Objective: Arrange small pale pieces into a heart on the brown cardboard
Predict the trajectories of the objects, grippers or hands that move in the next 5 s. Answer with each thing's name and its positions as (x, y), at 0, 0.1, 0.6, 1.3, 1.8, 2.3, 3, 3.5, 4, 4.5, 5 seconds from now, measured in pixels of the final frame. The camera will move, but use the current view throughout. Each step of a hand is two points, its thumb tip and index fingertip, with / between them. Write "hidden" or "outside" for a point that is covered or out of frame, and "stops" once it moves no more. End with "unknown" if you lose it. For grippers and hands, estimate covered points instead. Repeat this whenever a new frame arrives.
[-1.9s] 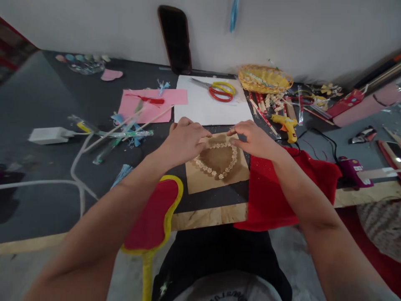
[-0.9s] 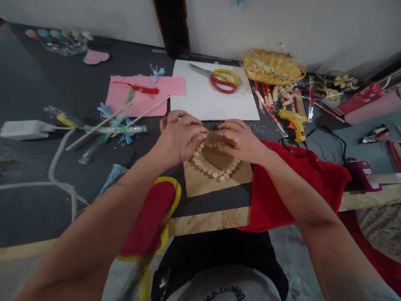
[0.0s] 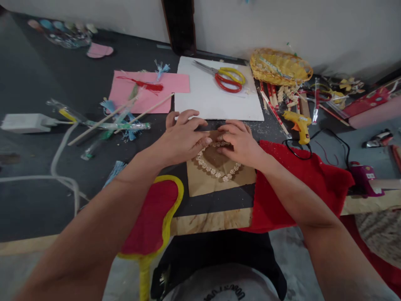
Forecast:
left hand: (210, 138)/(208, 139) (210, 139)/(208, 139) (210, 139)/(208, 141) (210, 141)/(208, 143) (209, 140)/(208, 141) (209, 141)/(208, 141) (209, 140)/(209, 142) (209, 141)/(209, 142) (208, 142)/(209, 141) (213, 145)/(216, 146) (215, 143)/(214, 146)
right hand: (219, 149)/(218, 146) (219, 150)/(217, 146) (221, 150)/(218, 144) (221, 148)/(219, 145) (225, 148)/(224, 145) stops

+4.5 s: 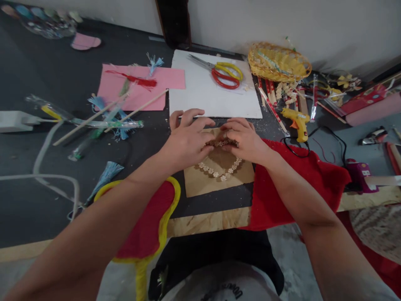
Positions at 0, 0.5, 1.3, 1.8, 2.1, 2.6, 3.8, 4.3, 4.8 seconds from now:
left hand: (210, 144)/(213, 145) (213, 142)/(211, 145) (211, 145)/(214, 143) (213, 144)/(215, 142) (195, 125)/(210, 123) (213, 172)/(217, 151) (197, 192)/(205, 192) (198, 140)/(206, 135) (197, 137)/(202, 135)
right hand: (223, 146)/(219, 143) (222, 146)/(220, 144) (228, 145)/(224, 140) (234, 137)/(229, 136) (240, 125)/(232, 127) (252, 148)/(239, 147) (265, 134)/(261, 143) (236, 144)/(231, 136) (212, 147)/(213, 142)

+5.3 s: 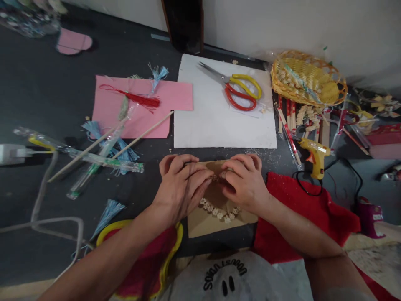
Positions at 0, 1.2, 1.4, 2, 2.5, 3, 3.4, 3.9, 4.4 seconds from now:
left hand: (208, 176)/(214, 174) (209, 180)/(219, 182) (210, 181)/(220, 182) (210, 182)/(217, 184) (209, 183)/(218, 184) (210, 179)/(218, 184) (211, 181)/(220, 180) (218, 182)/(220, 176) (220, 178)/(219, 178)
right hand: (221, 181)/(222, 179) (235, 182)/(238, 179) (235, 182)/(237, 181) (234, 178)/(232, 178) (232, 181)/(231, 177) stops

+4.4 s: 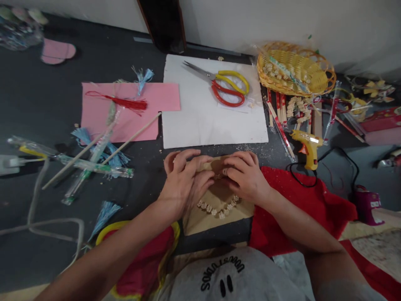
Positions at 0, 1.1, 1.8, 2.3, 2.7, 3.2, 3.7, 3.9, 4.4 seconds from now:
left hand: (211, 175)/(211, 176) (211, 175)/(211, 177) (211, 174)/(212, 177) (212, 175)/(213, 176) (213, 177)/(215, 174) (213, 177)/(215, 175) (214, 178)/(214, 173) (204, 174)/(210, 171) (202, 179)/(207, 169)
right hand: (223, 175)/(222, 175) (225, 178)/(222, 173) (226, 175)/(223, 175) (227, 175)/(221, 173) (226, 178)/(222, 172) (228, 175)/(226, 174) (230, 176)/(229, 174) (228, 178)/(227, 174) (233, 177)/(230, 171)

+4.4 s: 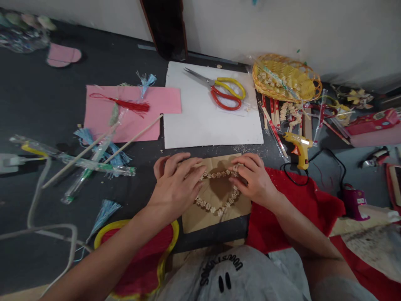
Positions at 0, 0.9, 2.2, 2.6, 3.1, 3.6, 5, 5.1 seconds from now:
left hand: (201, 178)/(206, 168) (211, 176)/(215, 174) (209, 175)/(212, 173) (209, 175)/(211, 176) (209, 176)/(211, 168) (191, 179)/(194, 168) (211, 185)/(216, 174) (217, 178)/(222, 170)
right hand: (230, 176)/(228, 171) (228, 173)/(221, 172) (225, 174)/(220, 172) (224, 174)/(220, 173) (222, 175)/(220, 174) (246, 166)/(239, 162) (258, 191)/(256, 187) (251, 184)/(247, 176)

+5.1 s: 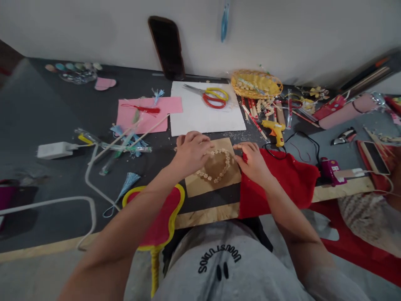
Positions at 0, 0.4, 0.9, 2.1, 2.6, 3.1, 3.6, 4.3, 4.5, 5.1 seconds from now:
left hand: (209, 151)/(213, 148) (196, 142)/(203, 135) (205, 156)/(208, 151) (202, 157)/(204, 150) (203, 156)/(206, 152) (207, 155)/(209, 153) (208, 153)/(211, 153) (210, 151)/(212, 153) (210, 152)/(213, 153) (214, 152)/(215, 153)
right hand: (236, 155)/(232, 150) (224, 147)/(218, 139) (221, 154)/(216, 150) (219, 155)/(215, 151) (220, 155)/(217, 149) (223, 153)/(216, 152) (221, 151)/(216, 151) (222, 152)/(218, 151) (221, 152)/(216, 149) (229, 151)/(225, 151)

